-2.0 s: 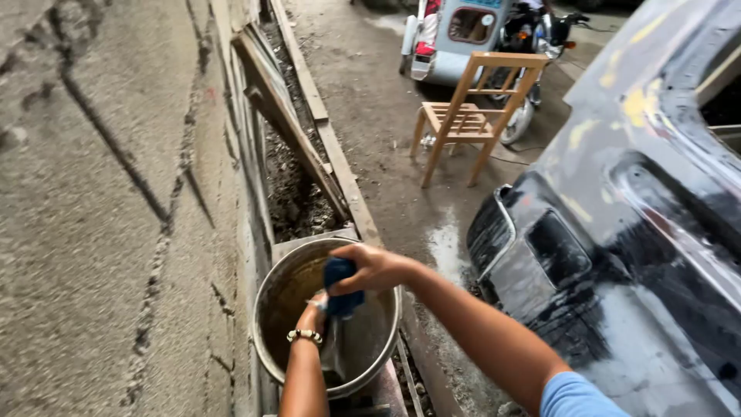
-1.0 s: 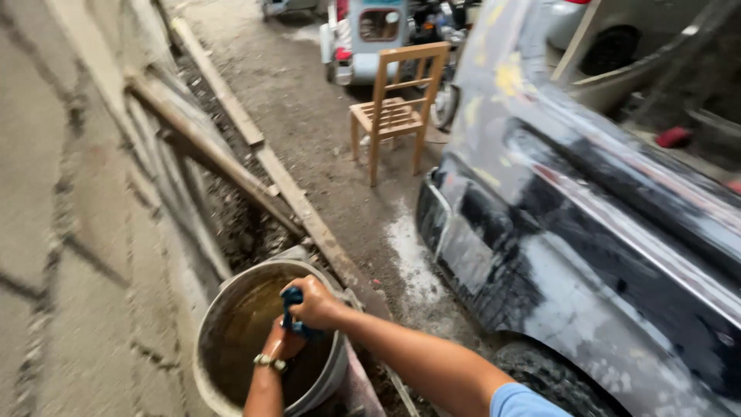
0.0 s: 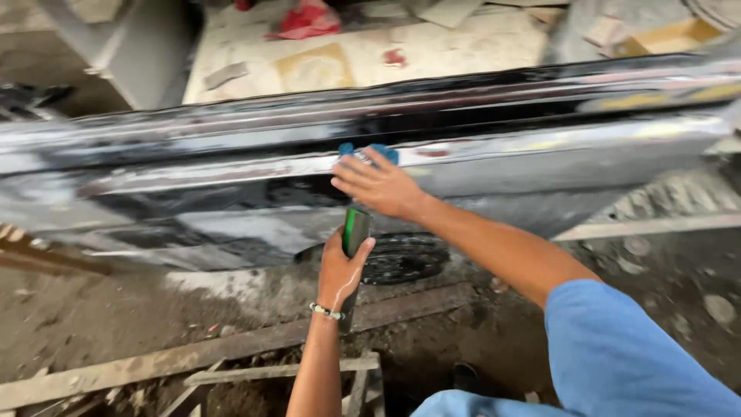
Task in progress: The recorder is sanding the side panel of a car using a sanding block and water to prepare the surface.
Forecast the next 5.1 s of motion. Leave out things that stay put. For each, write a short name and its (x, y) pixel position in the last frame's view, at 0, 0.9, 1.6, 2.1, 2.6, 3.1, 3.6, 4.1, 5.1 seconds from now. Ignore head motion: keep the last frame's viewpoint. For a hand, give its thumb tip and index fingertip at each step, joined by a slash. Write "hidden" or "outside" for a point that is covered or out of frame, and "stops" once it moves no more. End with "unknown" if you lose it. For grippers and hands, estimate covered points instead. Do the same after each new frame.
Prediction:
blue cloth: (368, 156) (414, 152) (623, 125) (447, 131) (515, 149) (558, 162) (636, 132) (464, 185) (464, 197)
green sanding block with sandpaper: (353, 249) (385, 234) (395, 232) (382, 246) (384, 241) (426, 230) (484, 209) (445, 225) (485, 211)
left hand: (372, 239)/(347, 222) (405, 235)/(384, 220) (412, 233)/(392, 213) (399, 247)/(378, 235) (400, 241)/(381, 228) (442, 231)/(425, 218) (500, 226)/(486, 194) (454, 247)/(439, 214) (498, 231)/(477, 199)
right hand: (362, 197)/(338, 178) (379, 173)/(364, 153) (617, 130)/(651, 105) (427, 153)/(445, 128) (507, 161)/(511, 148) (540, 156)/(572, 166) (637, 123)/(664, 132) (452, 186)/(467, 191) (452, 207)/(460, 198)

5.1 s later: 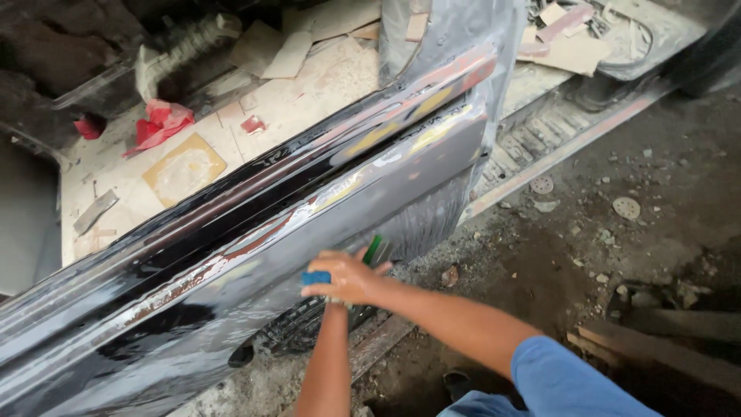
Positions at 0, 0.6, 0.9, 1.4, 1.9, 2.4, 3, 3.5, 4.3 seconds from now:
blue cloth: (316, 279) (412, 139) (334, 215) (342, 218) (111, 367) (223, 286) hidden hidden (282, 241)
green sanding block with sandpaper: (373, 257) (368, 241) (326, 306) (252, 396) (241, 414) outside (305, 393) (316, 380) (338, 373)
left hand: (390, 273)/(364, 247) (387, 250)/(370, 233) (340, 291)/(324, 281) (265, 385)/(244, 377) (251, 401)/(232, 387) (245, 410)/(232, 398) (310, 372)/(294, 360) (320, 363)/(305, 353) (342, 346)/(323, 335)
right hand: (307, 296)/(314, 281) (409, 155)/(401, 138) (344, 220)/(320, 217) (342, 234)/(319, 234) (141, 362)/(88, 378) (242, 299)/(197, 294) (413, 205)/(415, 155) (388, 226)/(357, 187) (302, 240)/(280, 205)

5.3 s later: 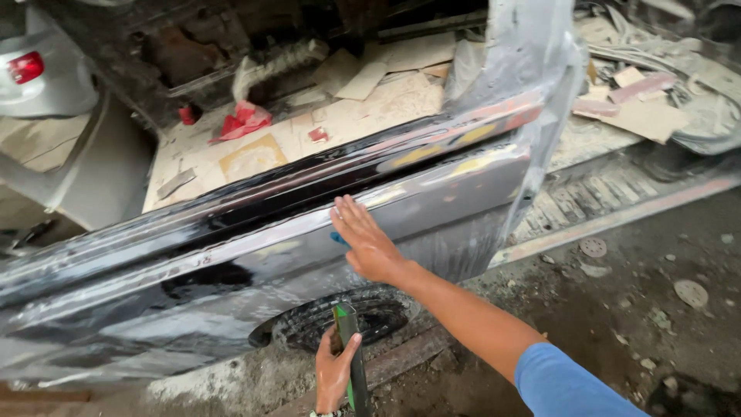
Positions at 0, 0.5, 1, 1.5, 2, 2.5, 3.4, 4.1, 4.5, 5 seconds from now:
blue cloth: (339, 237) (458, 167) (408, 214) (372, 203) (420, 203) (470, 193) (463, 195) (405, 161) (394, 165) (389, 162)
green sanding block with sandpaper: (350, 353) (339, 362) (379, 287) (388, 240) (438, 236) (496, 219) (478, 218) (415, 225) (413, 198) (436, 182)
left hand: (357, 333)/(341, 326) (345, 345)/(329, 334) (393, 279)/(370, 249) (411, 231)/(380, 211) (432, 221)/(430, 196) (433, 182)/(458, 144) (481, 198)/(470, 178) (400, 179)/(414, 161) (389, 181)/(401, 160) (382, 165)/(387, 146)
right hand: (352, 248)/(331, 209) (450, 178)/(473, 136) (409, 225)/(400, 191) (396, 248)/(413, 216) (446, 234)/(446, 220) (508, 207)/(490, 206) (487, 205)/(474, 190) (431, 214)/(437, 206) (430, 177)/(458, 178) (463, 156)/(495, 160)

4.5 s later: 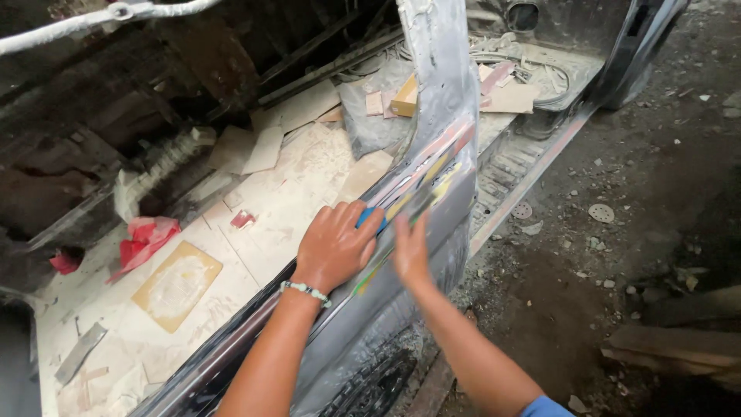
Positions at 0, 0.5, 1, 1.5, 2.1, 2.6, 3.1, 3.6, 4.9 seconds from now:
blue cloth: (370, 219) (364, 219) (364, 220) (372, 221) (309, 228) (335, 262) (338, 258) (338, 260) (338, 267)
green sanding block with sandpaper: (391, 246) (408, 218) (420, 207) (415, 221) (368, 288) (415, 237) (418, 211) (398, 244) (439, 315)
left hand: (371, 240)/(379, 211) (356, 225)/(356, 201) (350, 223)/(348, 203) (360, 212)/(357, 197) (283, 205)/(257, 199) (330, 249)/(330, 224) (329, 245)/(329, 220) (332, 251)/(330, 223) (378, 261)/(389, 242)
right hand: (404, 215)/(427, 203) (428, 180)/(456, 172) (430, 180)/(456, 168) (429, 192)/(461, 183) (386, 252)/(419, 232) (425, 207)/(462, 194) (447, 178)/(467, 174) (415, 210)/(439, 204) (436, 286)/(447, 251)

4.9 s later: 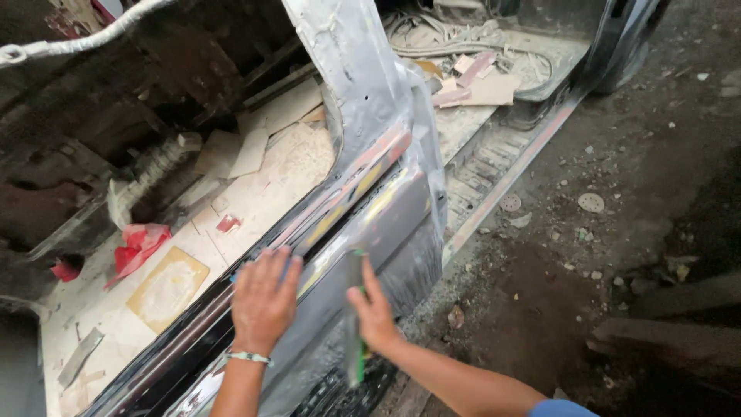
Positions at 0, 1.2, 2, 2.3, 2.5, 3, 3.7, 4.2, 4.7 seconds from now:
blue cloth: (236, 279) (372, 205) (201, 395) outside outside outside outside hidden hidden
green sanding block with sandpaper: (355, 316) (437, 300) (389, 363) (368, 392) outside outside outside outside outside
left hand: (282, 271)/(287, 253) (377, 192)/(380, 163) (195, 383)/(177, 356) outside outside outside outside outside outside
right hand: (351, 290)/(367, 255) (428, 272)/(434, 253) (369, 341)/(376, 313) (342, 370)/(345, 339) (320, 407)/(319, 373) outside outside outside outside

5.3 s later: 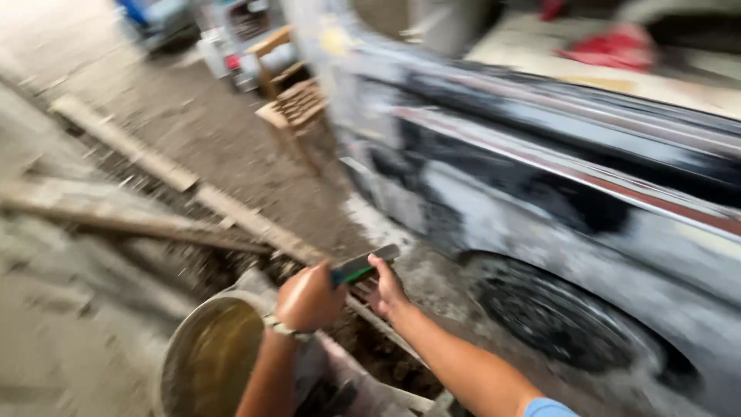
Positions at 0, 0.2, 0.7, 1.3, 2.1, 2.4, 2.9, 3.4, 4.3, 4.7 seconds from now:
blue cloth: (337, 277) (493, 256) outside outside (718, 400) outside outside outside outside hidden
green sanding block with sandpaper: (361, 265) (405, 287) (660, 352) (703, 372) (723, 364) outside outside outside outside outside
left hand: (344, 284)/(330, 271) (498, 263)/(484, 248) outside outside (686, 381)/(701, 346) outside/(680, 394) outside outside outside outside
right hand: (374, 256)/(369, 258) (462, 260)/(447, 258) outside/(734, 374) outside (738, 390)/(725, 365) outside outside outside outside outside

